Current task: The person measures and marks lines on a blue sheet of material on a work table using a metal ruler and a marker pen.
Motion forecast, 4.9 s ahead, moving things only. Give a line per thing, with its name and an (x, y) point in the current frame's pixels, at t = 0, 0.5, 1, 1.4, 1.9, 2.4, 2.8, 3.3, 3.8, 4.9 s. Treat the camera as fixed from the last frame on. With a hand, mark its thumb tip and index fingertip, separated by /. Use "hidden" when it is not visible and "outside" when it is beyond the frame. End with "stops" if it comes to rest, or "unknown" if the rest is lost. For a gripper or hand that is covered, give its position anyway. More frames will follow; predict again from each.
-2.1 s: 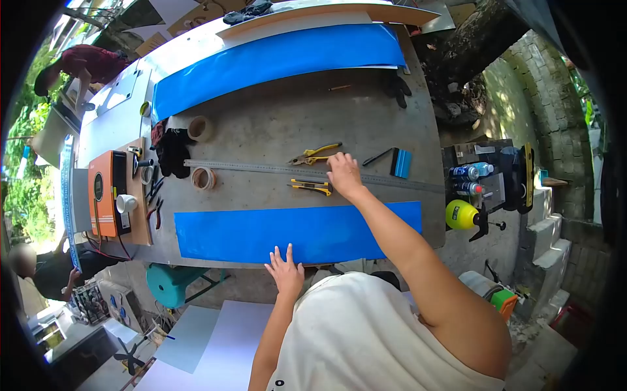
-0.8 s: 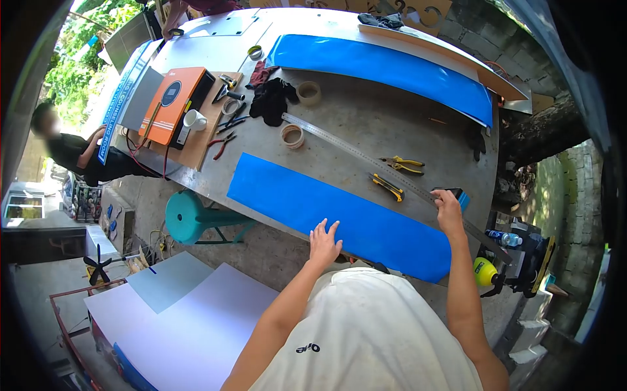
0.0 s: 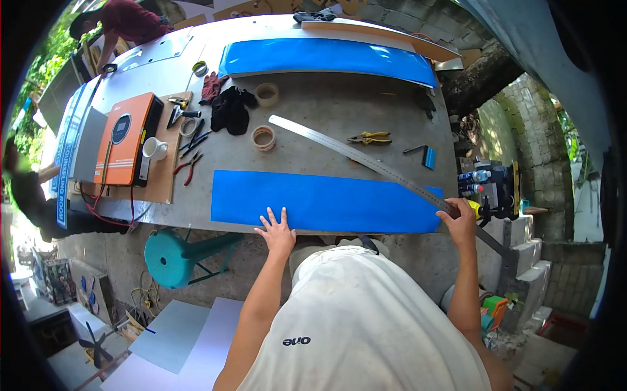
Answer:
long metal ruler: (394, 176) (358, 215) (369, 230) (371, 237) (357, 220) (357, 198) (348, 209) (340, 209) (336, 218) (243, 157)
blue vinyl sheet strip: (325, 202) (325, 202) (325, 202) (325, 202) (325, 202) (325, 202) (343, 205) (360, 203) (351, 204) (355, 201)
left hand: (294, 232)/(285, 208) (289, 223)/(274, 207) (290, 222)/(292, 216) (295, 228)/(295, 224) (284, 225)/(288, 222) (272, 230)/(278, 226) (272, 240)/(277, 235) (268, 245)/(273, 242) (266, 247)/(271, 242) (186, 297)/(193, 287)
right hand: (436, 214)/(446, 203) (388, 231)/(396, 219) (390, 238)/(391, 225) (421, 245)/(422, 237) (449, 221)/(461, 213) (429, 218)/(435, 217) (436, 210)/(438, 207) (450, 211)/(444, 205) (439, 216)/(443, 214) (448, 207)/(446, 213)

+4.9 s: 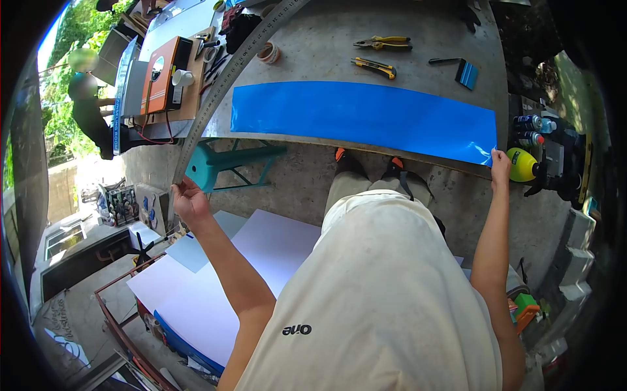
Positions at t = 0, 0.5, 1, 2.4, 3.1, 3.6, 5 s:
long metal ruler: (233, 70) (236, 69) (278, 90) (242, 13) (313, 64) (315, 83) (338, 145)
blue vinyl sheet strip: (370, 114) (372, 118) (353, 112) (279, 37) (352, 114) (342, 118) (351, 111)
left hand: (168, 186)/(174, 178) (168, 181)/(175, 172) (178, 205)/(183, 198) (143, 164)/(148, 158) (164, 142)/(170, 132) (181, 136)/(191, 127) (244, 132)/(255, 129)
right hand: (492, 148)/(489, 154) (489, 161)/(493, 161) (367, 105)/(366, 95) outside (429, 138)/(432, 138) (384, 140)/(390, 139) (468, 171)/(468, 170)

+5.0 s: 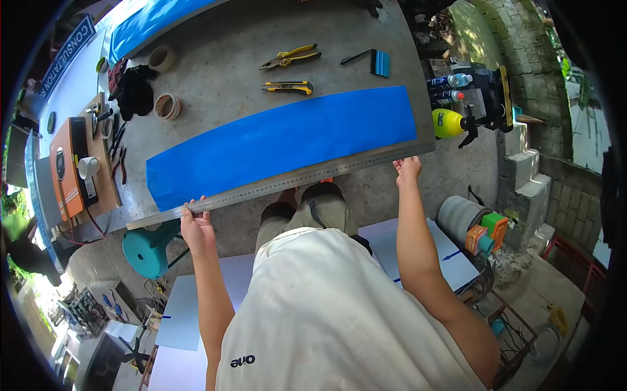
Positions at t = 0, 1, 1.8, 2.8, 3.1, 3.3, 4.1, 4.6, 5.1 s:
long metal ruler: (279, 183) (283, 159) (284, 175) (289, 154) (311, 135) (301, 132) (293, 131) (292, 132) (282, 114)
blue vinyl sheet strip: (276, 142) (276, 142) (270, 149) (291, 143) stops
left hand: (180, 209)/(188, 200) (236, 176)/(244, 173) (148, 171)/(146, 174) (232, 175)/(216, 155) (255, 162)/(261, 146) (244, 157)/(248, 143) (234, 152)/(238, 138) (233, 152)/(234, 138) (235, 134)/(238, 119)
right hand: (404, 152)/(403, 151) (351, 135)/(350, 137) (363, 141)/(359, 144) (348, 134)/(344, 139) (333, 127)/(327, 132) (336, 131)/(331, 134) (408, 117)/(406, 110) (410, 116)/(409, 109) (411, 111)/(408, 103)

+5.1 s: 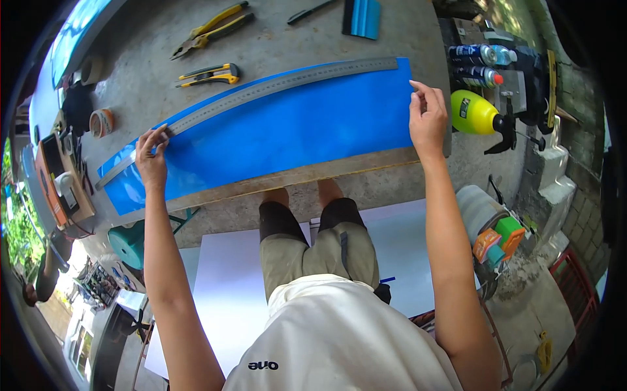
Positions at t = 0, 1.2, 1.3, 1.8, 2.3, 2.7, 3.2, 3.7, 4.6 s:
long metal ruler: (223, 104) (230, 105) (231, 103) (245, 96) (247, 95) (275, 85) (276, 85) (277, 84) (249, 94)
black marker pen: (312, 11) (423, 55) (409, 50) (404, 46) stops
right hand: (415, 97)/(411, 83) (412, 63)/(416, 61) (399, 61)/(405, 59) (391, 64)/(406, 64) (403, 58)/(407, 65) stops

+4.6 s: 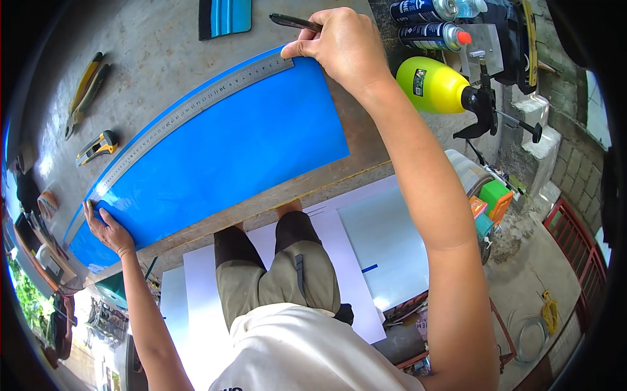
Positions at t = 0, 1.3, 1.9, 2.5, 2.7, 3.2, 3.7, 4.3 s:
long metal ruler: (142, 146) (127, 158) (82, 220) (67, 237) stops
black marker pen: (297, 22) (335, 16) (188, 174) (76, 291) (75, 280) (73, 258) (73, 250) (74, 244)
left hand: (100, 209)/(86, 201) (105, 205)/(89, 199) (88, 250)/(80, 243) (69, 253)/(64, 248) (74, 252)/(66, 246) (78, 251)/(69, 242) stops
right hand: (298, 39)/(309, 49) (317, 36)/(341, 36) (169, 179)/(195, 180) (74, 287)/(77, 283) (77, 273)/(74, 270) (74, 251)/(69, 250) (72, 244)/(68, 245) (74, 241)/(72, 241)

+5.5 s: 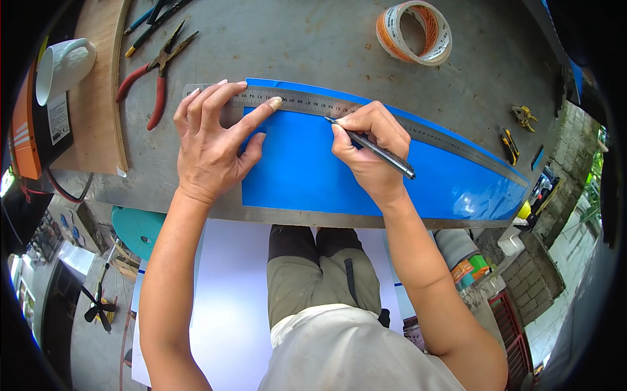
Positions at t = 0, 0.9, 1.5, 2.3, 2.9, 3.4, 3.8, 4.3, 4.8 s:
long metal ruler: hidden hidden (416, 131) (416, 132) (416, 132) (410, 128) (395, 123) (389, 122) hidden
black marker pen: (372, 148) (371, 150) (377, 147) (373, 147) (377, 145) (364, 149) (338, 141) (335, 140) (333, 140)
right hand: (336, 126)/(344, 124) (334, 127)/(345, 128) (337, 127)/(348, 127) (335, 126)/(347, 129) (337, 125)/(347, 129) (317, 126)/(327, 122) (298, 120)/(308, 120) (294, 119)/(304, 119) (293, 120)/(303, 119)

